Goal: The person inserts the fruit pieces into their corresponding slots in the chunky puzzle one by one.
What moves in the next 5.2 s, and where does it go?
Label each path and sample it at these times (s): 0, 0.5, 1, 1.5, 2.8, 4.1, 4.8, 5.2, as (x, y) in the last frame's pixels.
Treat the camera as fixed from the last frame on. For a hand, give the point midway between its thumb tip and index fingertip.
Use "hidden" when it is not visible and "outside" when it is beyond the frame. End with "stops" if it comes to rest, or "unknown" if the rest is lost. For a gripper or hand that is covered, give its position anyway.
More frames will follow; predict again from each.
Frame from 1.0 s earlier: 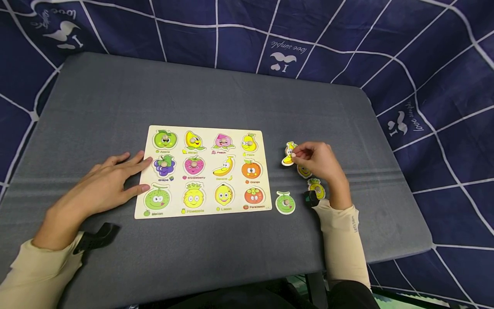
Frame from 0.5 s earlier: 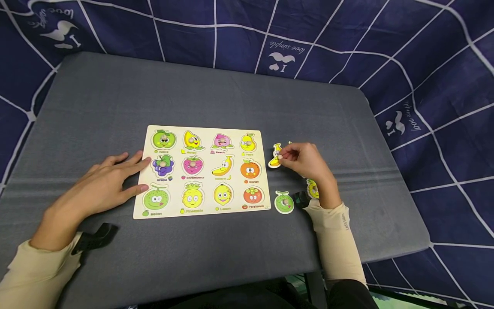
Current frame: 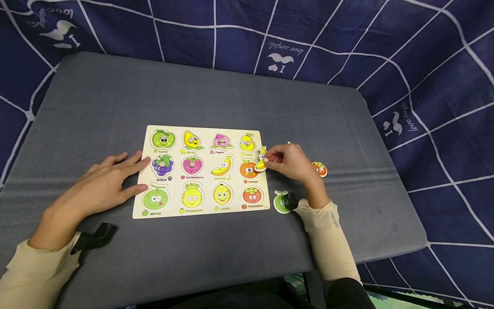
yellow banana puzzle piece: (262, 160) (251, 166) (242, 167) (234, 167) (221, 169) stops
right hand: (263, 162) (253, 166) (243, 168) (234, 169) (222, 171) (237, 166) (254, 163) (267, 159)

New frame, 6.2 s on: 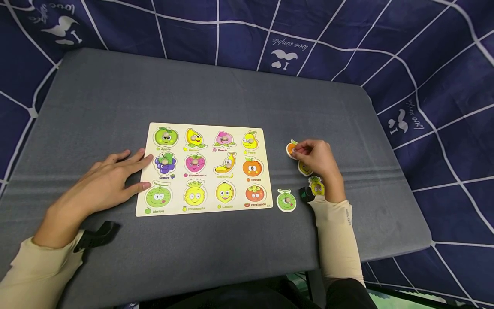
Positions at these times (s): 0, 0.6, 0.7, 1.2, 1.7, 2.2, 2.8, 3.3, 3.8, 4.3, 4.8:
orange fruit puzzle piece: (294, 150) (294, 150) (294, 150) (294, 150) (293, 150) (290, 151) (288, 153) (285, 154) (277, 156) (268, 159) (259, 164)
right hand: (292, 152) (296, 151) (295, 151) (296, 151) (295, 151) (291, 151) (288, 152) (286, 154) (277, 157) (268, 160) (259, 165)

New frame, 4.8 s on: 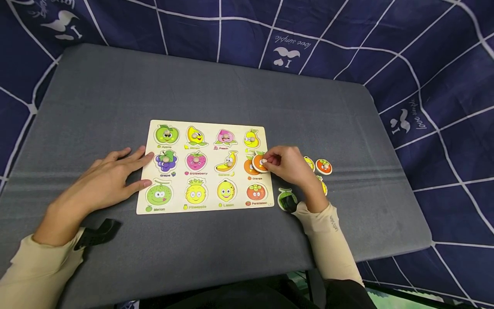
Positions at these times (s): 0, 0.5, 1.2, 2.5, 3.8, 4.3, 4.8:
right hand: (261, 164) (255, 166) (251, 167) (265, 173) (286, 201) stops

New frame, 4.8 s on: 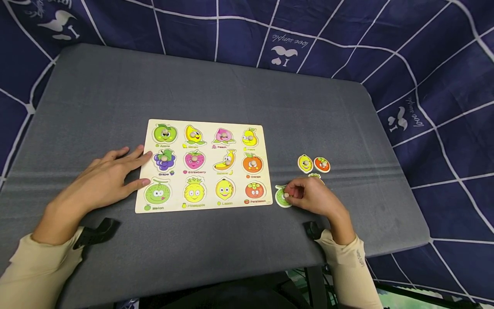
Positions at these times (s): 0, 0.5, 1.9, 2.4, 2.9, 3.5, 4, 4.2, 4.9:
green melon puzzle piece: (284, 197) (285, 193) (267, 187) (254, 187) (243, 185) (232, 186) (220, 187) (217, 186) (203, 186)
right hand: (286, 200) (287, 196) (269, 188) (255, 187) (244, 186) (233, 187) (222, 187) (218, 186) (205, 186)

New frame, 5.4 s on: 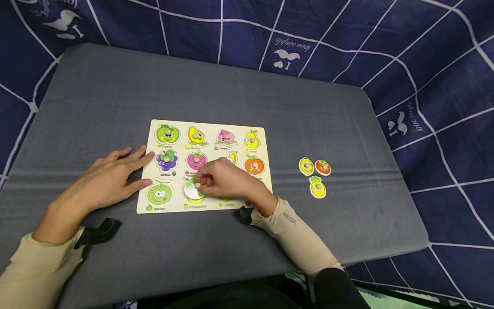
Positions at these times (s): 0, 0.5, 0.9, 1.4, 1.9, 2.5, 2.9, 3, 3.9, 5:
green melon puzzle piece: (194, 189) (186, 189) (174, 192) (165, 195) (160, 192) stops
right hand: (196, 187) (186, 188) (172, 193) (164, 195) (157, 192) (154, 193) (155, 193) (155, 192) (173, 186) (202, 183)

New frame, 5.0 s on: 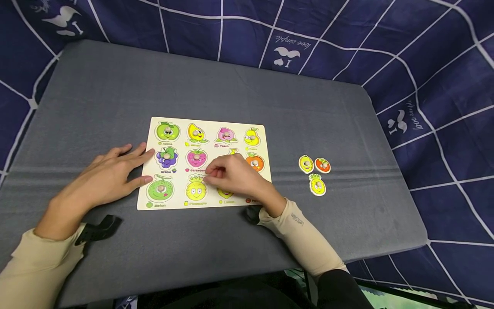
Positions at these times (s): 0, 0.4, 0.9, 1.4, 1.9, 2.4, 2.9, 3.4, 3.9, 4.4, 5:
right hand: (202, 180) (216, 178) (232, 175) (246, 175) (263, 175) (276, 176) (292, 175) (307, 178) (315, 182) (320, 183) (319, 187)

